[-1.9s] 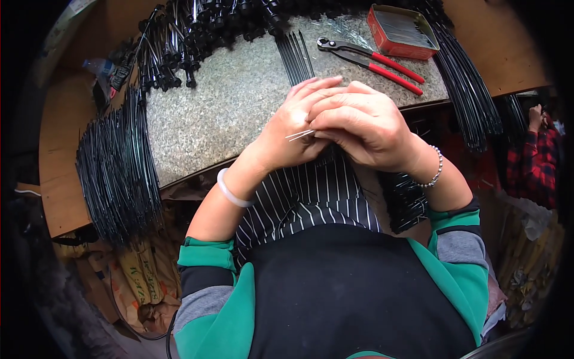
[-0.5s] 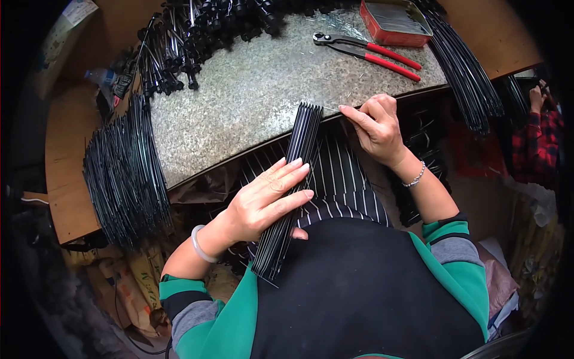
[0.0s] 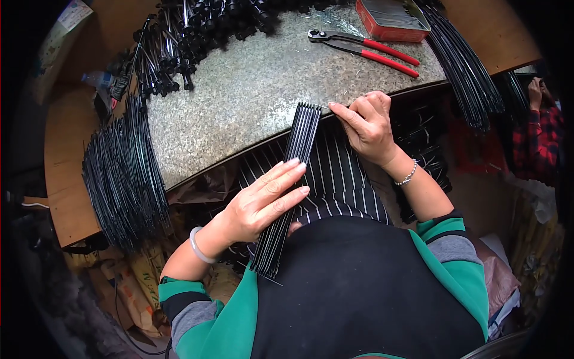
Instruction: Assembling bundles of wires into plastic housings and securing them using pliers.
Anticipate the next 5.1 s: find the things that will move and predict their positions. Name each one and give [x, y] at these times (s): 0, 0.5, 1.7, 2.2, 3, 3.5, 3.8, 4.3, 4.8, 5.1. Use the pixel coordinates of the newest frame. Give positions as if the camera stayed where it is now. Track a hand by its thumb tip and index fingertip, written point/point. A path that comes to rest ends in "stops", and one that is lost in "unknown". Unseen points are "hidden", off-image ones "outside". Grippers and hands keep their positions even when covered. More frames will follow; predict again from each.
bundle of black umbrella ribs: [286, 189] [285, 194] [290, 193] [259, 247] [340, 126] [339, 139] [344, 136] [312, 148] [300, 139] [285, 137]
metal umbrella shaft with black plastic hubs: hidden hidden hidden hidden hidden hidden [99, 28] [207, 179] [226, 178] [235, 173]
thin silver wire: [268, 278] [260, 280] [275, 281] [234, 294] [333, 71] [329, 87] [334, 83] [285, 88] [269, 78] [249, 81]
left hand: [298, 220]/[307, 188] [293, 222]/[305, 197] [298, 223]/[310, 201] [307, 257]/[310, 214] [171, 49]/[164, 53] [205, 35]/[198, 24] [80, 35]/[76, 35] [152, 125]/[157, 74] [184, 131]/[174, 78] [197, 129]/[189, 79]
right hand: [344, 117]/[332, 107] [340, 119]/[325, 108] [342, 116]/[326, 107] [353, 174]/[327, 121] [325, 151]/[313, 147] [326, 163]/[314, 158] [336, 161]/[316, 151] [305, 173]/[287, 168] [296, 166]/[282, 163] [277, 165]/[272, 165]

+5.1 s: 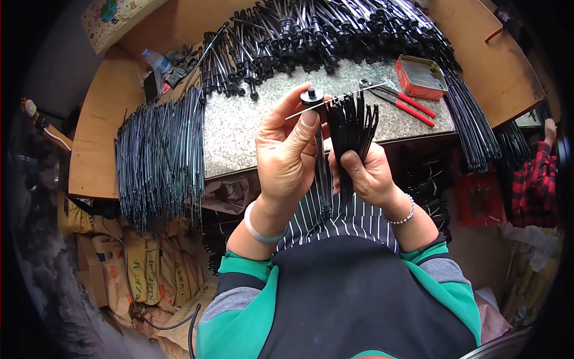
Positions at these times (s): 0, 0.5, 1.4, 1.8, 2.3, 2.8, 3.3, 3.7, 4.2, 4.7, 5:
metal umbrella shaft with black plastic hubs: [319, 153] [329, 150] [333, 148] [334, 145] [336, 142] [337, 144] [339, 142] [332, 138] [334, 143] stops
thin silver wire: [335, 100] [332, 106] [350, 100] [350, 101] [351, 103] [350, 103] [353, 101] [345, 106] [345, 109] [345, 113] [343, 115]
left hand: [307, 114]/[304, 82] [319, 110]/[319, 86] [302, 97]/[328, 84] [326, 103]/[323, 81] [327, 110]/[322, 87] [327, 111]/[325, 91] [323, 102]/[340, 88] [326, 111]/[319, 89] [315, 124]/[321, 98] [306, 118]/[331, 96] [308, 123]/[332, 103]
right hand: [345, 156]/[331, 163] [339, 152]/[328, 151] [337, 149]/[328, 137] [336, 145]/[341, 133] [343, 139]/[337, 127] [342, 141]/[339, 131] [339, 140]/[337, 135] [344, 149]/[354, 128] [347, 147]/[347, 130] [348, 147]/[348, 141] [352, 141]/[353, 141]

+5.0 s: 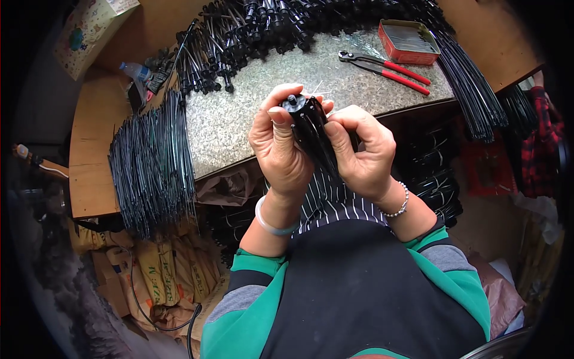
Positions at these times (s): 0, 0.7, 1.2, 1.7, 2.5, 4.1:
bundle of black umbrella ribs: [314, 136] [286, 151] [301, 163] [270, 145] [277, 136] [278, 151]
metal umbrella shaft with black plastic hubs: [306, 130] [281, 143] [300, 156] [266, 135] [274, 126] [275, 141]
red-handled pliers: [384, 69] [384, 69] [384, 69] [376, 68] [358, 139] [359, 175]
thin silver wire: [310, 97] [298, 133] [323, 154] [287, 127] [289, 119] [291, 140]
left hand: [266, 114]/[295, 86] [324, 128]/[320, 108] [326, 137]/[322, 112] [295, 118]/[293, 107] [297, 118]/[300, 110] [313, 137]/[310, 116]
right hand: [327, 125]/[329, 124] [315, 177]/[317, 135] [355, 128]/[361, 151] [390, 80]/[393, 72] [385, 173]/[388, 156] [388, 226]/[370, 204]

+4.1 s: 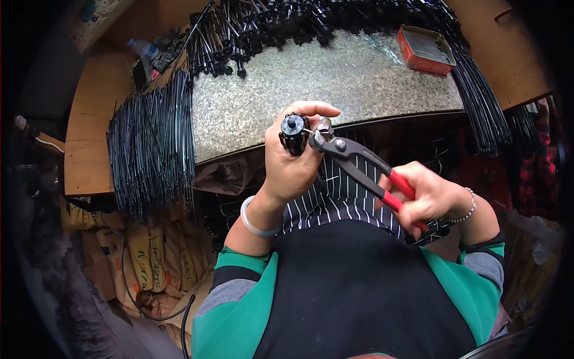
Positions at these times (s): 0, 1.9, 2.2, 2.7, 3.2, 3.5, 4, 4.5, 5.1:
bundle of black umbrella ribs: [294, 141] [339, 67] [351, 51] [330, 62] [327, 56] [321, 58] [318, 64] [312, 64] [319, 62]
metal umbrella shaft with black plastic hubs: [292, 130] [330, 9] outside outside outside outside outside [293, 6] [288, 15]
red-handled pliers: [370, 174] [399, 81] stops
thin silver wire: hidden [362, 44] [379, 19] [349, 10] outside outside [330, 3] [321, 7] [341, 26]
left hand: [334, 130]/[330, 109] [346, 59]/[325, 24] [352, 25]/outside [332, 19]/outside outside [338, 0]/outside [330, 17]/outside [311, 33]/outside [305, 34]/[283, 1]
right hand: [394, 228]/[378, 205] [327, 77]/[315, 38] [327, 72]/[318, 20] [346, 56]/[343, 24] [335, 41]/[334, 21] [331, 44]/[329, 21] [325, 55]/[334, 31] [316, 64]/[331, 42] [336, 70]/[335, 48]

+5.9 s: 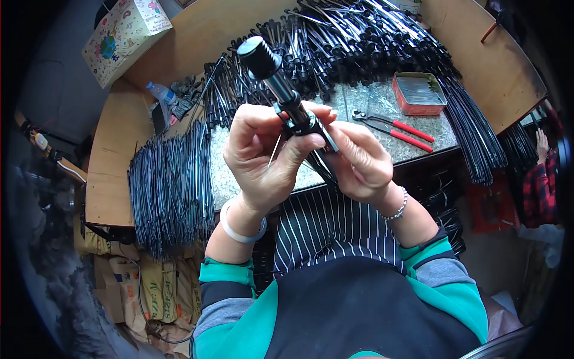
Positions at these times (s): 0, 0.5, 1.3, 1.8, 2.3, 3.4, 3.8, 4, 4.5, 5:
bundle of black umbrella ribs: [319, 158] [326, 151] [327, 146] [342, 141] [338, 144] [342, 144] [339, 142] [334, 138] [316, 130] [305, 173]
metal umbrella shaft with black plastic hubs: [296, 115] [298, 104] [305, 91] [337, 80] [330, 90] [331, 84] [329, 82] [319, 82] [309, 88] [279, 134]
thin silver wire: [279, 142] [278, 132] [289, 124] [354, 81] [361, 96] [362, 88] [355, 96] [351, 98] [340, 92] [311, 123]
left hand: [315, 138]/[283, 118] [322, 131]/[288, 108] [329, 115]/[300, 97] [275, 152]/[137, 99] [335, 132]/[338, 80] [348, 118]/[343, 72] [335, 111]/[332, 60] [336, 111]/[327, 61] [337, 115]/[317, 69] [319, 155]/[269, 100]
right hand: [330, 152]/[325, 130] [334, 144]/[332, 120] [329, 139]/[334, 112] [347, 132]/[334, 101] [350, 134]/[332, 116] [340, 145]/[343, 127] [335, 143]/[338, 131] [332, 145]/[335, 134] [327, 145]/[340, 132] [339, 194]/[341, 161]

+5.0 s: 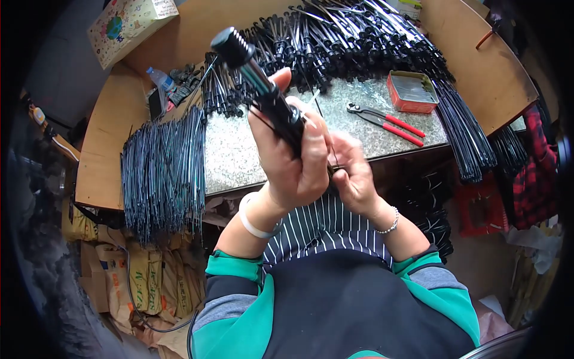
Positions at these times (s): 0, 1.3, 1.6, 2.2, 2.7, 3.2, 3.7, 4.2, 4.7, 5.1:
bundle of black umbrella ribs: [300, 148] [286, 186] [289, 185] [290, 193] [292, 196] [293, 196] [296, 200] [297, 198] [297, 195] [290, 190]
metal umbrella shaft with black plastic hubs: [278, 109] [270, 151] [275, 148] [278, 161] [279, 163] [278, 161] [288, 170] [286, 165] [289, 164] [296, 156]
red-handled pliers: [385, 122] [356, 154] [340, 164] [341, 185] [338, 193] [335, 191] [340, 213] [337, 200] [340, 193] [345, 186]
thin silver wire: [309, 101] [287, 156] [291, 154] [294, 171] [295, 177] [294, 172] [301, 182] [300, 178] [302, 176] [301, 172]
left hand: [317, 123]/[274, 73] [294, 154]/[301, 141] [299, 152]/[307, 142] [308, 168]/[312, 151] [308, 167]/[312, 152] [310, 167]/[310, 151] [315, 176]/[317, 156] [316, 174]/[321, 157] [316, 171]/[322, 158] [312, 169]/[315, 144]
right hand: [332, 174]/[335, 145] [377, 175]/[373, 155] [370, 188]/[373, 168] [365, 204]/[373, 174] [361, 217]/[363, 185] [358, 228]/[361, 207] [374, 247]/[367, 230] [363, 240]/[357, 213] [364, 208]/[358, 205] [367, 194]/[379, 200]

